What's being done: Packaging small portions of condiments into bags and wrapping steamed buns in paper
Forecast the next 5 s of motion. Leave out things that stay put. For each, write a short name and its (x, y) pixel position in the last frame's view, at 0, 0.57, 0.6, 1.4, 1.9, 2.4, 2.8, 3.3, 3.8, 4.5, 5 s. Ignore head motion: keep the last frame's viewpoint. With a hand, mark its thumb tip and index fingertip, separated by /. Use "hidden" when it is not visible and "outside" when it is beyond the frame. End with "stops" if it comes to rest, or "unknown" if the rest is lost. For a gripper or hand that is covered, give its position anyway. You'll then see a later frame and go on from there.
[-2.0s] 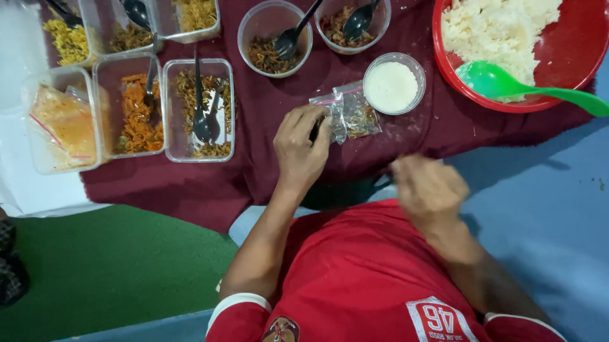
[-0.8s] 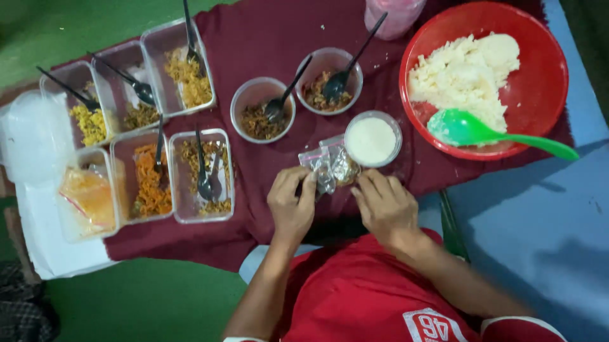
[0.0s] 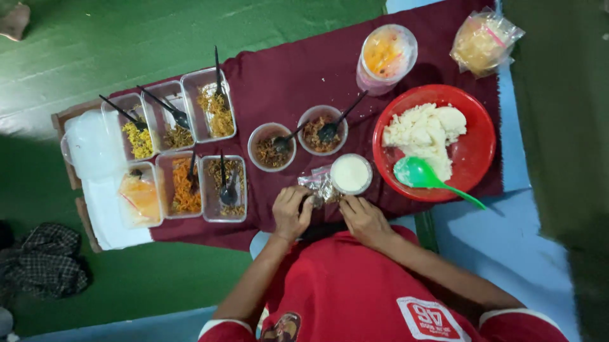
small clear zip bags of condiments: (320, 185) (318, 188) (318, 189) (309, 193) (310, 193) (312, 193) (312, 191) (302, 194) (308, 203) (315, 190) (307, 191)
clear plastic molding cup: (351, 174) (351, 174) (351, 174) (351, 174) (351, 174) (351, 174) (351, 174) (351, 174) (351, 174) (346, 173) (338, 178)
round white rice bun: (350, 175) (350, 175) (350, 175) (350, 175) (350, 175) (350, 175) (350, 175) (350, 175) (350, 175) (342, 173) (336, 178)
left hand: (311, 196)/(311, 194) (308, 197)/(297, 183) (307, 197)/(295, 182) (311, 207)/(291, 190) (311, 206)/(296, 191) (313, 206)/(298, 194) (311, 206)/(300, 192) (317, 207)/(290, 183) (328, 204)/(327, 193) (326, 184)/(329, 185) (322, 186)/(322, 186)
right hand: (340, 210)/(339, 202) (341, 215)/(342, 210) (341, 215)/(342, 210) (315, 181)/(309, 169) (313, 180)/(309, 168) (314, 177)/(316, 176) (316, 177)/(313, 173) (308, 192)/(306, 185) (311, 201)/(295, 187) (352, 162)/(350, 148) (348, 163)/(350, 159)

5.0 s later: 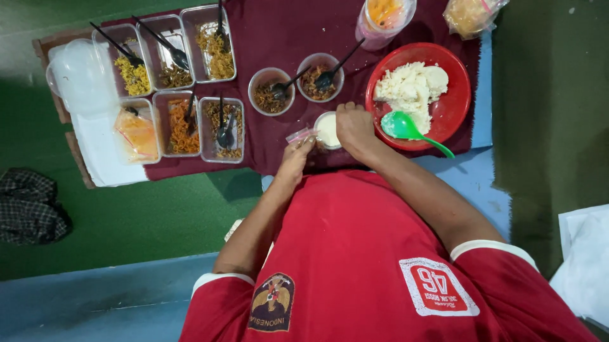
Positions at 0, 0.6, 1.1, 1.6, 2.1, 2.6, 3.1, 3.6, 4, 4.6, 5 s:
small clear zip bags of condiments: (303, 140) (299, 142) (307, 140) (329, 134) (377, 143) (476, 163) (598, 214) (570, 203) (587, 210) (591, 204) (593, 200)
clear plastic molding cup: (330, 130) (325, 135) (348, 140) (396, 170) (509, 225) (608, 279) outside outside outside outside outside
round white rice bun: (328, 130) (325, 136) (351, 140) (406, 171) (533, 231) outside outside outside outside outside outside
left hand: (317, 134)/(316, 136) (312, 133)/(312, 134) (324, 133)/(324, 133) (347, 132)/(346, 131) (397, 145)/(394, 145) (501, 178)/(493, 180) outside (598, 204)/(602, 194) outside (579, 237)/(597, 218) (580, 238)/(602, 212)
right hand: (341, 115)/(343, 113) (325, 115)/(324, 115) (355, 110)/(332, 123) (405, 151)/(382, 146) (529, 219)/(491, 188) outside/(604, 243) outside outside outside outside outside

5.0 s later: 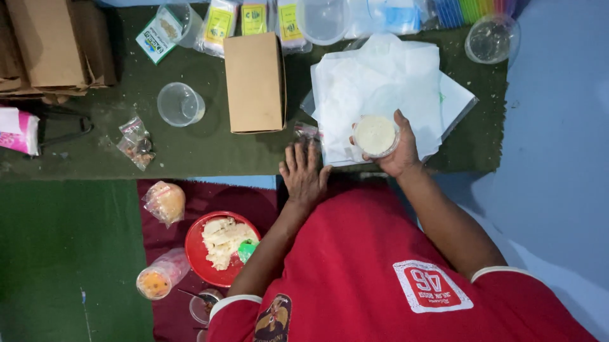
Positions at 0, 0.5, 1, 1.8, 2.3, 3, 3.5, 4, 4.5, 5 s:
clear plastic molding cup: (376, 136) (381, 136) (378, 136) (422, 110) (378, 113) (380, 116) (384, 115) (381, 116) (384, 114) (378, 113)
round white rice bun: (375, 135) (380, 135) (379, 135) (422, 109) (370, 113) (372, 115) (377, 114) (374, 115) (378, 114) (371, 112)
left hand: (333, 166)/(312, 144) (334, 174)/(323, 150) (350, 173)/(355, 144) (351, 177)/(347, 149) (350, 175)/(346, 149) (353, 171)/(348, 149) (350, 162)/(349, 150) (358, 147)/(359, 125) (374, 138)/(361, 108) (366, 141)/(362, 110)
right hand: (397, 110)/(363, 116) (405, 114)/(374, 116) (400, 112)/(372, 117) (450, 94)/(429, 87) (356, 123)/(371, 96) (358, 134)/(377, 101) (361, 132)/(389, 95) (359, 131)/(380, 96) (372, 128)/(391, 97) (357, 134)/(373, 98)

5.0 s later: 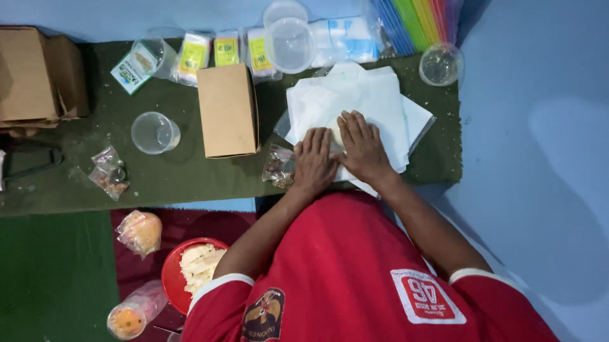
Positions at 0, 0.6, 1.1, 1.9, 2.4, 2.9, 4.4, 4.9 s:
right hand: (327, 152)/(339, 119) (328, 152)/(340, 114) (332, 150)/(353, 114) (337, 146)/(350, 111) (334, 147)/(349, 112) (332, 152)/(341, 117) (336, 148)/(341, 119) (341, 143)/(364, 111)

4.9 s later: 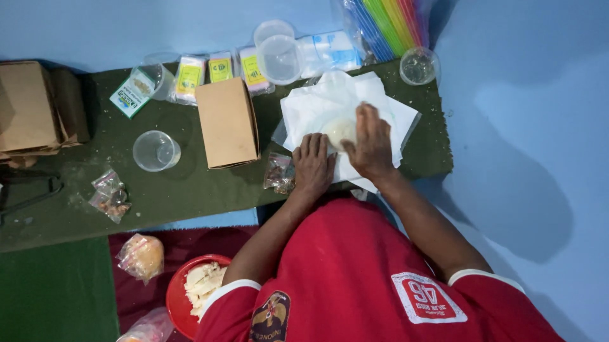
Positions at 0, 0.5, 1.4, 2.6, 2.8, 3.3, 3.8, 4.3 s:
clear plastic molding cup: (342, 134) (340, 133) (341, 133) (341, 130) (341, 129) (385, 114) (422, 109) (423, 112)
right hand: (338, 141)/(357, 108) (329, 145)/(346, 112) (334, 154)/(350, 121) (333, 145)/(343, 108) (334, 144)/(344, 105) (390, 109)/(388, 94) (425, 112)/(416, 114) (429, 118)/(424, 125)

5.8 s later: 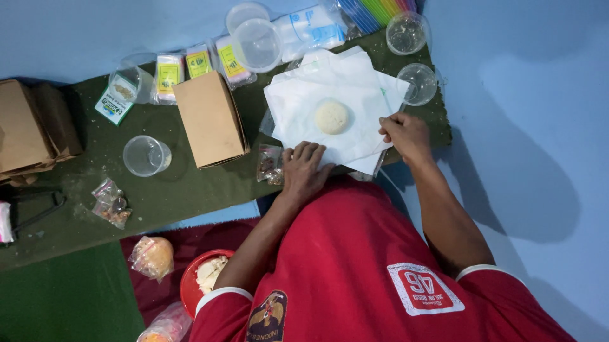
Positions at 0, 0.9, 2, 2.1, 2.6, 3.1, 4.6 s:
left hand: (331, 165)/(326, 147) (330, 168)/(325, 150) (320, 146)/(317, 145) (318, 145)/(315, 145) (302, 147)/(300, 145) (302, 136)/(299, 133) (333, 136)/(325, 118)
right hand: (381, 121)/(381, 128) (374, 145)/(371, 137) (355, 146)/(359, 124) (361, 137)/(360, 130) (381, 121)/(379, 117) (366, 130)/(370, 97) (355, 103)/(356, 107)

